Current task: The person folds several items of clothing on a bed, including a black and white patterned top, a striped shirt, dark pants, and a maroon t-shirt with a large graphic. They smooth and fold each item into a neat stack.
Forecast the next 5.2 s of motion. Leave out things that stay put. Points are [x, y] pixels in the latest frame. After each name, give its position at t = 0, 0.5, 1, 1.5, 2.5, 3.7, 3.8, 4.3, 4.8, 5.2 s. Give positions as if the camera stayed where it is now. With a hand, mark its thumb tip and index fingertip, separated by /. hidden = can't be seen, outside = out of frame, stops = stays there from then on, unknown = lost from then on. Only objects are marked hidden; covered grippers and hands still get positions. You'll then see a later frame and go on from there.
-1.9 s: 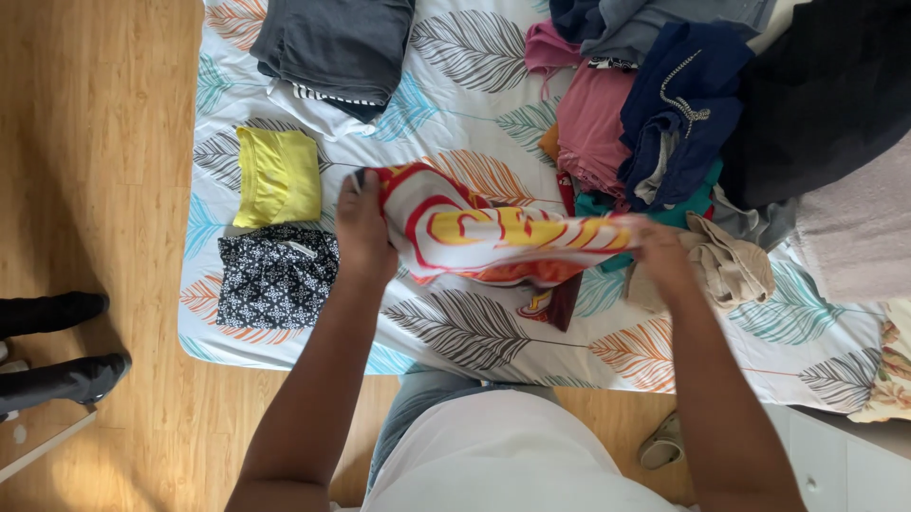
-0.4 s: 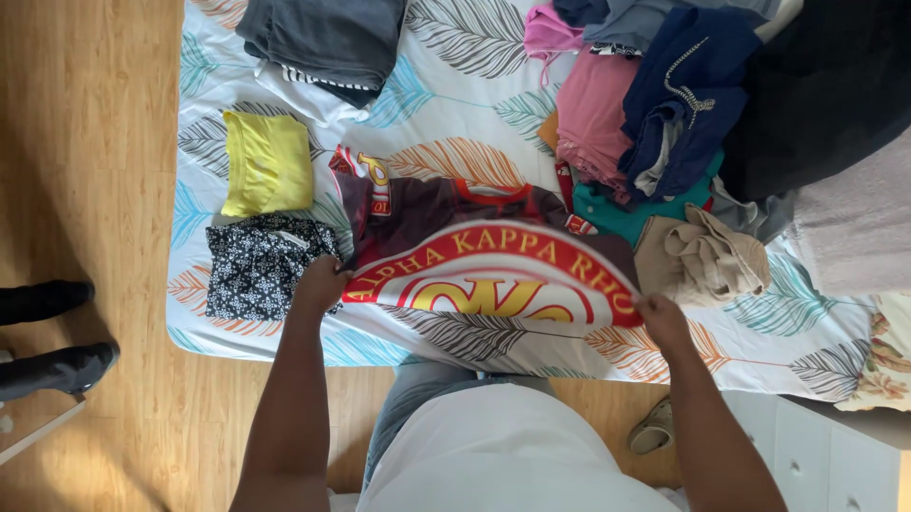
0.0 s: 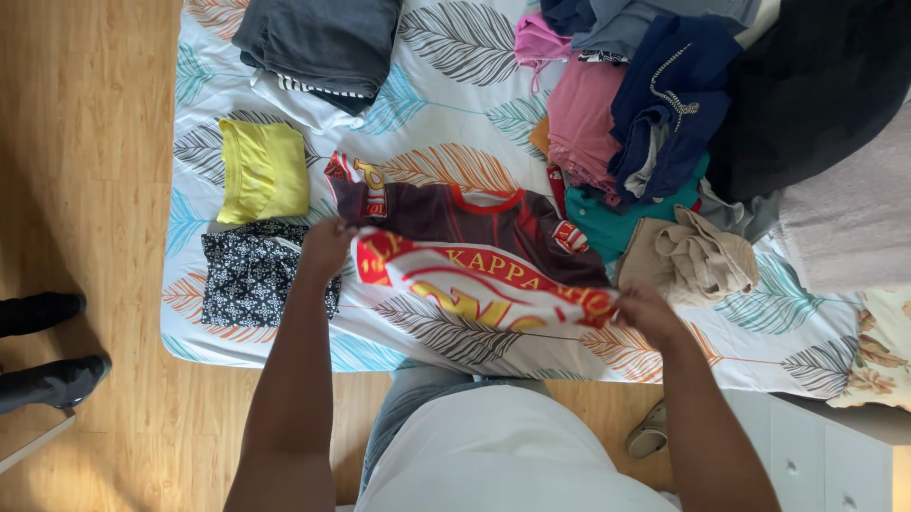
maroon t-shirt with red and yellow graphic: [477, 259] [471, 281] [499, 212] [487, 188] [466, 273] [464, 256] [463, 256] [465, 252] [471, 257] [477, 251]
left hand: [352, 231]/[346, 230] [357, 296]/[346, 300] [314, 128]/[296, 138] [325, 226]/[313, 233] [333, 330]/[324, 323] [366, 224]/[370, 213] [374, 218]/[378, 215] [384, 214]/[378, 205] [376, 212]/[373, 204] [373, 202]/[372, 192]
right hand: [615, 300]/[617, 295] [595, 342]/[604, 350] [720, 191]/[706, 194] [655, 278]/[660, 285] [584, 359]/[596, 361] [566, 260]/[561, 240] [570, 249]/[559, 222] [574, 250]/[583, 212] [590, 284]/[602, 259] [655, 268]/[656, 264]

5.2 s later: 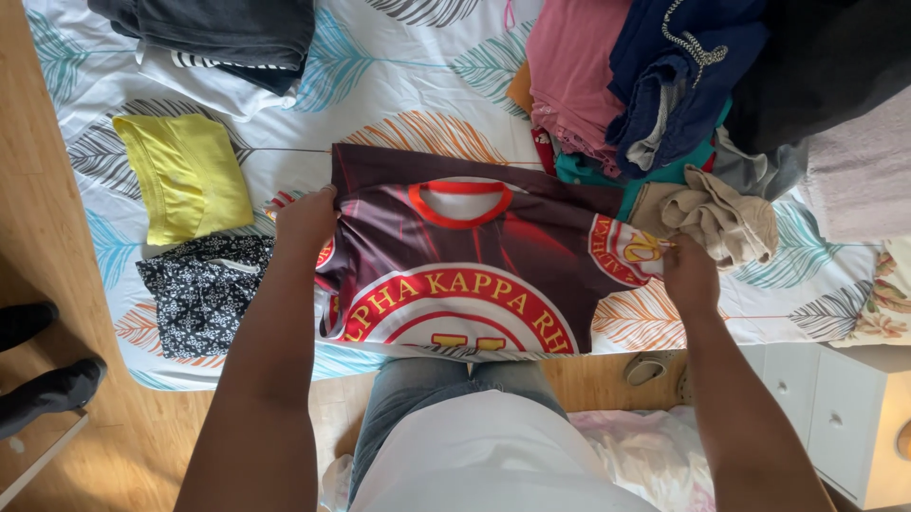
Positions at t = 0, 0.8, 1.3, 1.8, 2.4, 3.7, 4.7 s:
maroon t-shirt with red and yellow graphic: [463, 256] [477, 250] [477, 246] [475, 237] [473, 240] [451, 251] [418, 100]
left hand: [335, 215]/[331, 199] [355, 186]/[339, 154] [343, 300]/[323, 279] [332, 307]/[328, 303] [337, 306]/[319, 297] [343, 298]/[347, 297] [310, 174]/[316, 176]
right hand: [668, 254]/[668, 246] [669, 276]/[704, 263] [586, 328]/[599, 314] [597, 324]/[604, 320] [595, 319]/[606, 304] [464, 158]/[464, 153] [559, 181]/[561, 158]

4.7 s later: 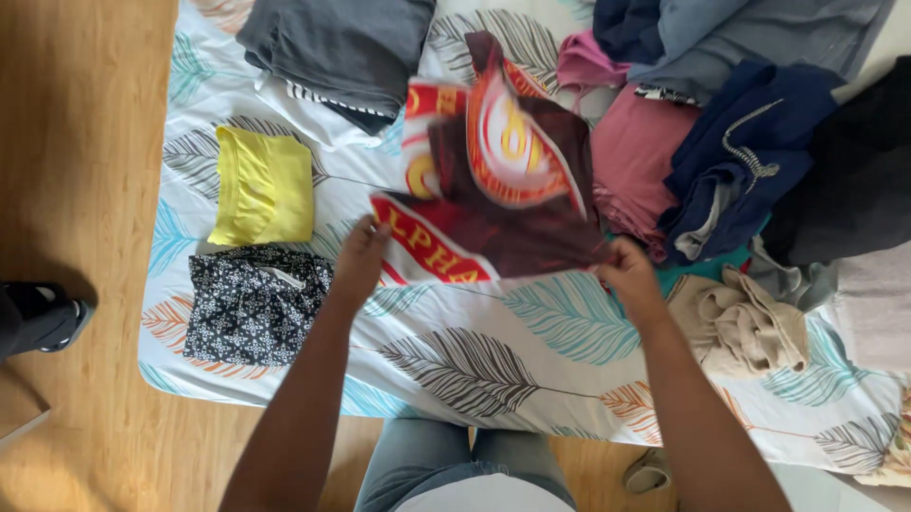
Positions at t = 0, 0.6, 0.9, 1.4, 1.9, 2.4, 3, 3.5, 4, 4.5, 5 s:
maroon t-shirt with red and yellow graphic: [491, 185] [489, 241] [493, 259] [496, 275] [490, 280] stops
left hand: [386, 226]/[388, 229] [401, 299]/[400, 298] [405, 326]/[407, 312] [418, 326]/[421, 307] [411, 336]/[403, 313] [397, 333]/[407, 315] [488, 317]/[480, 295] [479, 301]/[481, 290] [467, 340]/[461, 327] [467, 356]/[477, 333] [457, 355]/[478, 317]
right hand: [597, 277]/[603, 258] [560, 345]/[564, 335] [560, 377]/[564, 365] [553, 370]/[562, 372] [556, 383]/[573, 378] [560, 398]/[558, 388] [535, 326]/[550, 305] [553, 308]/[551, 298] [560, 360]/[559, 355] [542, 367]/[541, 364] [536, 372]/[550, 348]

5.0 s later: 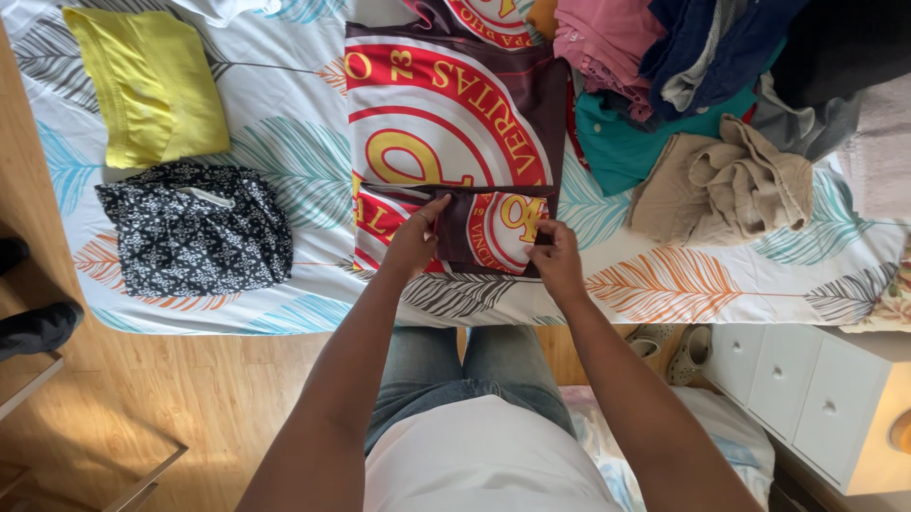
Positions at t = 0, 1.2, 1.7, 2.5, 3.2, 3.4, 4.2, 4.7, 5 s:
maroon t-shirt with red and yellow graphic: [455, 148] [464, 150] [465, 148] [469, 201] [468, 205] [465, 204] [464, 207] [466, 214] [467, 216]
left hand: [434, 242]/[451, 197] [394, 95]/[351, 79] [372, 97]/[370, 89] [363, 231]/[362, 209] [387, 227]/[384, 218] [385, 222]/[385, 212] [365, 198]/[357, 182] [365, 193]/[371, 158] [372, 200]/[373, 158]
right hand: [524, 248]/[537, 221] [532, 114]/[539, 108] [570, 102]/[580, 79] [544, 252]/[545, 242] [527, 230]/[535, 225] [541, 209]/[547, 205] [560, 205]/[561, 187] [562, 193]/[566, 163] [546, 203]/[550, 165]

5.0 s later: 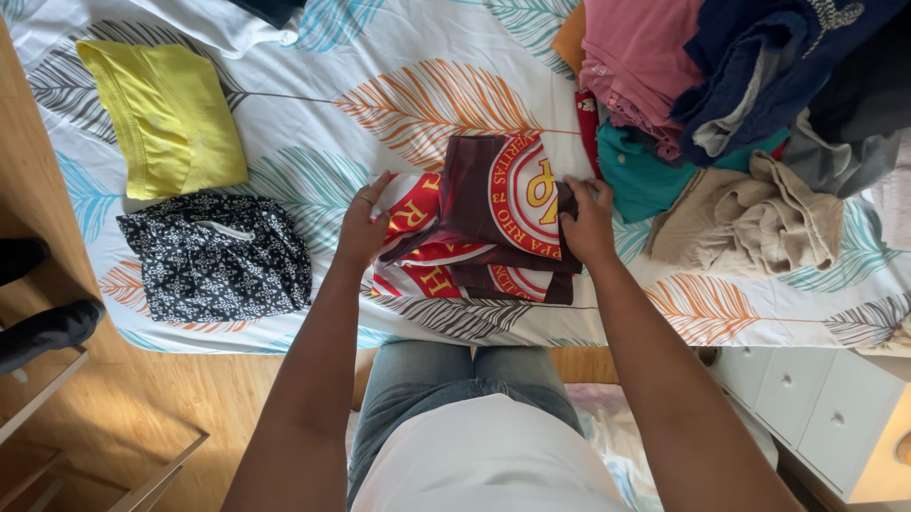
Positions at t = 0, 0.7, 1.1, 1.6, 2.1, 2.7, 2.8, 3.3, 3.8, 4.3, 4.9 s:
left hand: [386, 212]/[388, 169] [382, 211]/[378, 163] [387, 245]/[370, 228] [374, 240]/[367, 218] [453, 208]/[433, 186] [451, 235]/[446, 218] [450, 235]/[446, 217] [440, 235]/[438, 215] [434, 246]/[449, 220] [381, 247]/[365, 218] [361, 245]/[360, 236]
right hand: [561, 214]/[566, 176] [601, 179]/[603, 173] [561, 233]/[586, 222] [571, 228]/[576, 219] [537, 193]/[555, 181] [542, 226]/[557, 203] [536, 232]/[553, 201] [550, 229]/[559, 191] [548, 240]/[546, 197] [501, 249]/[509, 198] [487, 256]/[514, 202]

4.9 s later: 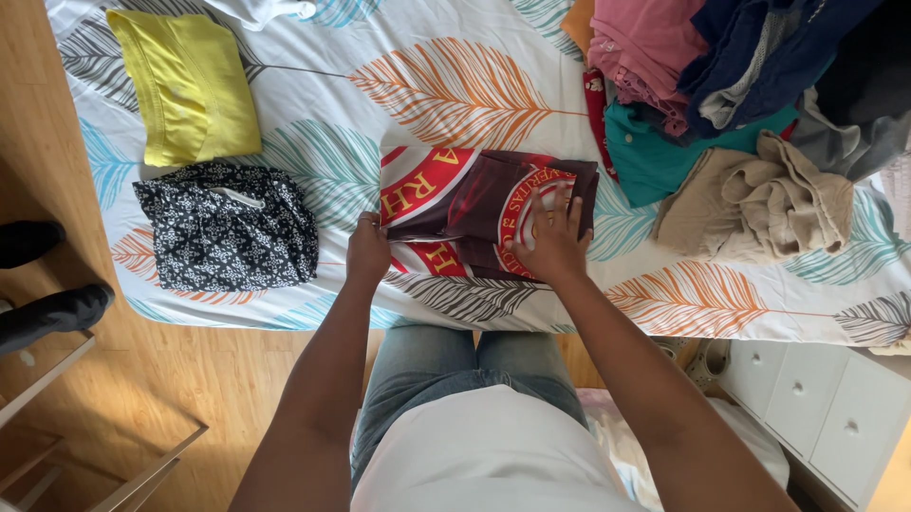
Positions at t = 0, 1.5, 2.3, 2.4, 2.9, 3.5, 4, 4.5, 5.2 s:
maroon t-shirt with red and yellow graphic: [487, 212] [532, 226] [536, 237] [537, 237] [535, 212] [509, 206] [510, 210] [512, 191] [494, 223]
left hand: [382, 230]/[382, 222] [504, 237]/[497, 213] [506, 249]/[486, 196] [515, 245]/[475, 197] [520, 241]/[519, 200] [499, 253]/[488, 225] [457, 202]/[458, 211] [466, 193]/[438, 186] [467, 235]/[463, 218]
right hand: [506, 243]/[535, 190] [558, 221]/[557, 214] [564, 247]/[582, 242] [568, 237]/[584, 233] [590, 196]/[607, 202] [557, 216]/[572, 194] [572, 185]/[580, 186] [543, 195]/[590, 159] [536, 245]/[541, 219]

